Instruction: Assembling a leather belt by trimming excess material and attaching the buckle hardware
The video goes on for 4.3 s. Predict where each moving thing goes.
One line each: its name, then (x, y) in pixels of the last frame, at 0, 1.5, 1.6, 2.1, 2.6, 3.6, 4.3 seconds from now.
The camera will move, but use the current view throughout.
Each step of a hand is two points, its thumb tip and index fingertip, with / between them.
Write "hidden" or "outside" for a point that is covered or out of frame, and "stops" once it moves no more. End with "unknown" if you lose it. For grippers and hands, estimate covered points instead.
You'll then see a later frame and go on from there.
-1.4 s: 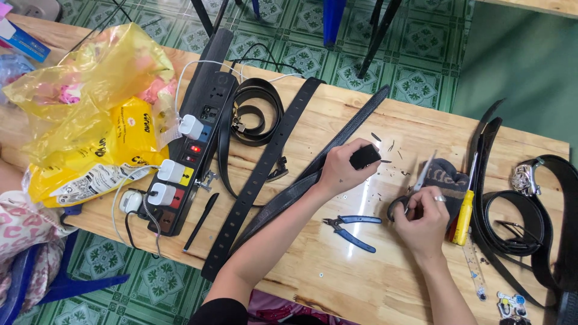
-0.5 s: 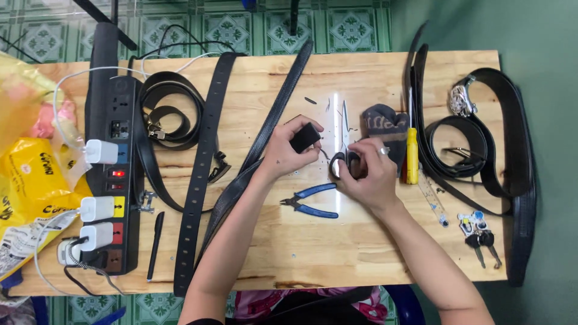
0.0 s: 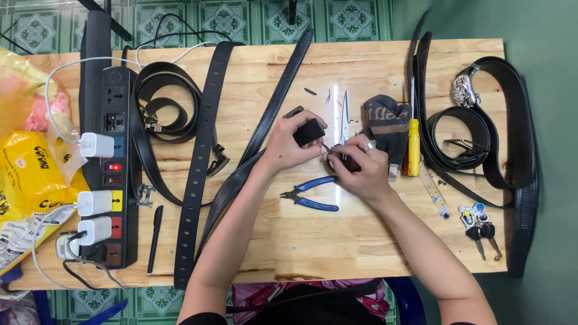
black leather belt strap with cut end: (235, 183) (224, 186) (223, 186) (230, 175) (245, 168) stops
thin leather sliver: (326, 148) (328, 151) (325, 150) (330, 145) (328, 145) (328, 155) (337, 155)
left hand: (318, 145)/(325, 129) (319, 153)/(318, 130) (318, 153)/(318, 131) (325, 147)/(325, 121) outside outside (337, 158)/(339, 148)

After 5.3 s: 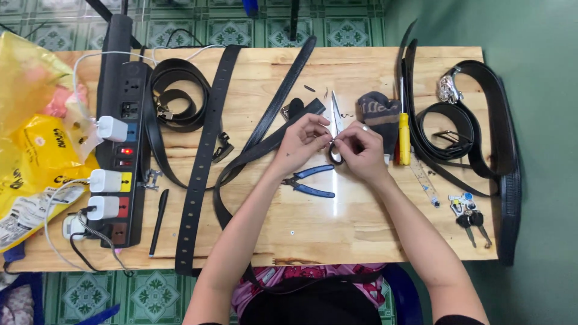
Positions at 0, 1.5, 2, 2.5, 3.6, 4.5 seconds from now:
right hand: (334, 139)/(336, 139) (342, 135)/(344, 138) (344, 135)/(346, 134) (346, 132)/(348, 134) (338, 141)/(336, 139) (338, 142)/(338, 143)

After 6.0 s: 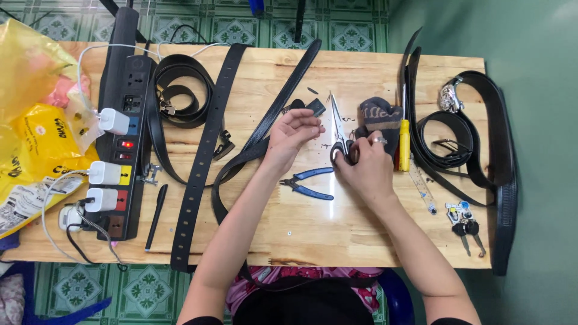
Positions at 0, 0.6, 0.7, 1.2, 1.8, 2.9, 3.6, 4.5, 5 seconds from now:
black-handled scissors: (341, 135) (344, 131) (351, 125) (371, 112) (373, 134) (360, 156) (367, 127) (327, 140) (327, 142)
thin leather sliver: (322, 127) (316, 124) (316, 124) (320, 128) (318, 123) (300, 115) (301, 113) (310, 122) (311, 125)
left hand: (318, 131)/(313, 113) (314, 130)/(307, 109) (313, 129)/(306, 109) (316, 128)/(316, 120) (314, 122)/(314, 119) (298, 118)/(299, 111) (297, 117)/(298, 109) (312, 123)/(313, 118) (313, 126)/(312, 120)
right hand: (338, 155)/(356, 152) (345, 146)/(351, 142) (350, 140)/(356, 132) (381, 137)/(361, 126) (349, 145)/(344, 146) (361, 175)/(375, 172) (335, 148)/(347, 146) (318, 162)/(336, 154) (323, 160)/(337, 157)

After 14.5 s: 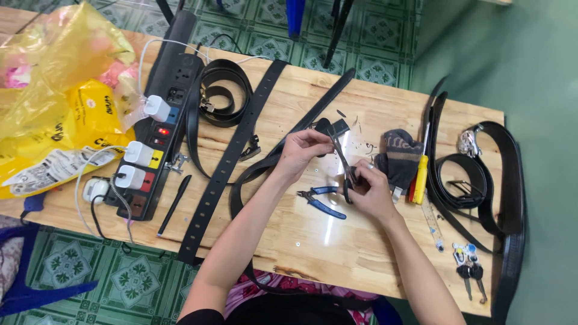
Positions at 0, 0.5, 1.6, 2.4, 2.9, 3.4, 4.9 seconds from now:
black-handled scissors: (345, 165) (345, 163) (345, 166) (344, 163) (346, 163) (343, 164) (357, 164)
right hand: (337, 187)/(357, 187) (338, 187)/(357, 185) (336, 188)/(355, 187) (342, 183)/(357, 187) (341, 182)/(357, 185) (343, 183)/(358, 185) (355, 177)/(360, 188)

